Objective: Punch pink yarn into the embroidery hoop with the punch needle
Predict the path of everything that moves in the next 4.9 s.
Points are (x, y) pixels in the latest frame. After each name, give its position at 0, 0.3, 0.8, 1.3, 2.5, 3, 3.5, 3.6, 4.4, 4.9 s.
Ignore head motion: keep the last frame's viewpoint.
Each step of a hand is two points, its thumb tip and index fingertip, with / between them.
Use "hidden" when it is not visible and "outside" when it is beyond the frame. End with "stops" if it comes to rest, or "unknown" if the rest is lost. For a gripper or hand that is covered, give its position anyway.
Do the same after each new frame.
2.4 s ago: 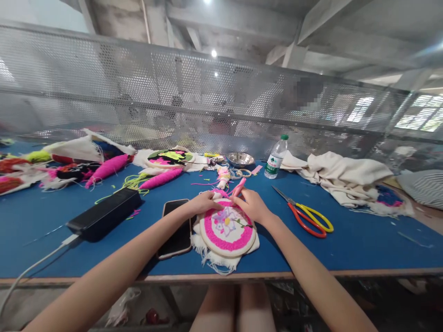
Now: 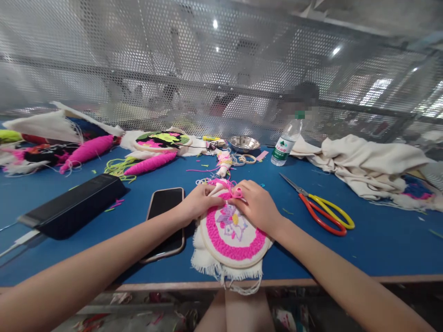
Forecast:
pink punch needle: (237, 194) (254, 180) (258, 179) (244, 189) (261, 178) (256, 176) (253, 182) (250, 188) (251, 178) (251, 177)
pink yarn strand: (221, 184) (221, 184) (221, 184) (221, 184) (221, 184) (221, 184) (221, 184) (221, 184) (208, 172) (206, 160)
left hand: (227, 203)/(223, 203) (226, 203)/(225, 202) (227, 203)/(225, 203) (228, 202)/(225, 202) (228, 200)/(228, 196) (229, 198)/(232, 190) (229, 195)/(228, 198) (229, 194)/(228, 197) (201, 163)/(205, 166) (194, 144)/(199, 146)
right hand: (230, 197)/(235, 199) (241, 188)/(242, 193) (245, 186)/(246, 192) (234, 196)/(239, 198) (245, 186)/(248, 187) (244, 187)/(247, 185) (241, 192)/(244, 194) (238, 194)/(242, 196) (239, 189)/(239, 192) (240, 188)/(241, 192)

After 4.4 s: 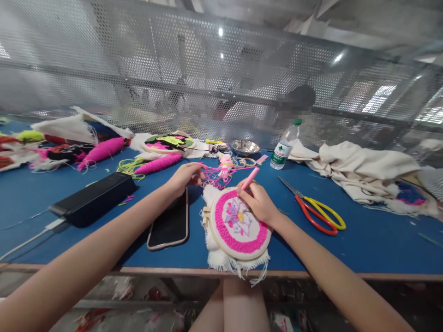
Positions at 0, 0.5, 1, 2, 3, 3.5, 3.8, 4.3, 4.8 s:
pink yarn strand: (211, 172) (209, 162) (229, 174) (230, 180) (199, 170) (192, 171) (188, 171) (195, 172) (195, 171)
left hand: (205, 165)/(208, 168) (198, 148)/(203, 149) (239, 184)/(244, 179) (234, 177)/(233, 179) (193, 159)/(192, 154) unknown
right hand: (239, 189)/(238, 192) (239, 187)/(240, 192) (233, 192)/(234, 193) (241, 180)/(246, 168) (249, 164)/(249, 169) (252, 163)/(252, 169) (252, 163)/(252, 169) (250, 164)/(251, 169) (244, 178)/(248, 161)

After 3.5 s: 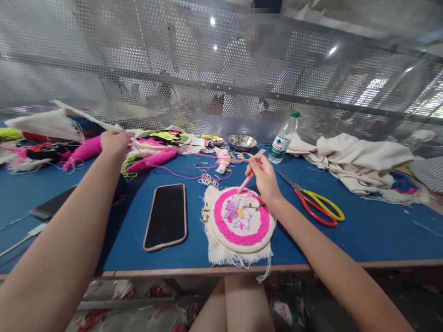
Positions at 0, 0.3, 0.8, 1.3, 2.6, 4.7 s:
embroidery hoop with pink-ringed flower design: (242, 219) (242, 219) (242, 219) (243, 218) (242, 200) (244, 197)
pink punch needle: (249, 176) (249, 176) (249, 175) (250, 174) (252, 185) (254, 192)
right hand: (251, 157)/(251, 163) (251, 157)/(251, 163) (249, 157)/(250, 163) (243, 172)/(247, 155) (239, 191)/(236, 195) (234, 199)/(236, 203)

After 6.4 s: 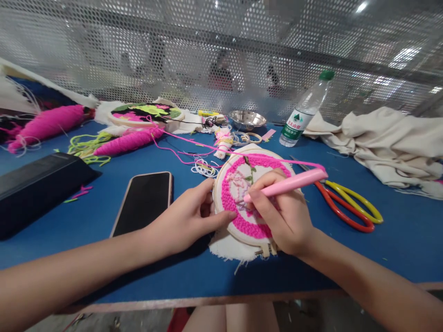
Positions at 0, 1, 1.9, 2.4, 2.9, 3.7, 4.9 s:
embroidery hoop with pink-ringed flower design: (255, 196) (260, 195) (251, 195) (252, 194) (256, 194) (247, 202) (247, 202)
pink punch needle: (285, 185) (265, 205) (288, 183) (286, 186) (257, 195) (257, 189) (256, 188)
pink yarn strand: (188, 148) (188, 148) (188, 148) (188, 148) (188, 148) (193, 159) (203, 159)
left hand: (236, 216)/(233, 197) (239, 220)/(232, 203) (234, 212)/(225, 201) (235, 211)/(227, 200) (238, 209)/(224, 203) (204, 169)/(196, 175) (202, 174)/(213, 178)
right hand: (253, 191)/(251, 199) (234, 207)/(243, 216) (252, 191)/(252, 201) (249, 196)/(253, 205) (231, 206)/(242, 216) (235, 197)/(241, 212) (236, 197)/(237, 209)

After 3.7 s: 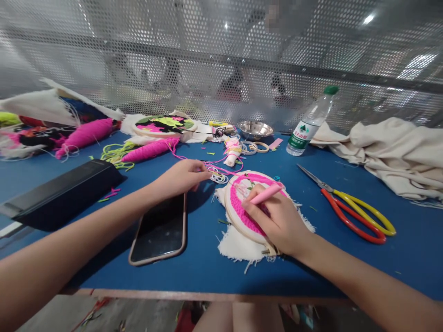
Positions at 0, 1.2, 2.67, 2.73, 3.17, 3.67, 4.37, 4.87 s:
pink yarn strand: (208, 166) (217, 166) (184, 162) (184, 160) (196, 160) (189, 162) (198, 171) (201, 168)
left hand: (216, 175)/(209, 180) (215, 180)/(224, 183) (174, 145)/(176, 146) (178, 147)/(180, 148) (196, 151)/(198, 151) (176, 146)/(178, 125) (197, 173)/(192, 175) (197, 165)/(189, 168)

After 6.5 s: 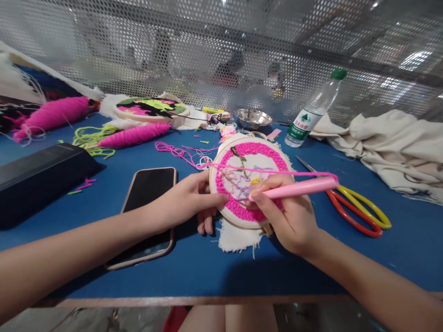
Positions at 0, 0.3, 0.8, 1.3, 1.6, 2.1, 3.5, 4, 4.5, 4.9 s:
embroidery hoop with pink-ringed flower design: (251, 181) (251, 180) (252, 180) (251, 180) (252, 180) (248, 179) (241, 187) (240, 171) (244, 166) (247, 165)
pink punch needle: (293, 190) (294, 188) (266, 209) (300, 187) (299, 187) (279, 189) (270, 185) (276, 194) (299, 189) (302, 183)
left hand: (236, 198)/(228, 196) (234, 199)/(226, 195) (236, 203)/(234, 194) (233, 198)/(230, 193) (233, 199)/(230, 192) (236, 198)/(229, 193) (232, 193)/(219, 206) (231, 183)/(217, 195) (241, 194)/(226, 193) (233, 191)/(216, 198)
right hand: (255, 193)/(258, 202) (255, 194)/(258, 200) (237, 207)/(243, 211) (260, 193)/(261, 199) (259, 194)/(261, 201) (245, 198)/(247, 203) (244, 197)/(249, 207) (248, 198)/(246, 200) (260, 195)/(257, 196) (261, 190)/(262, 199)

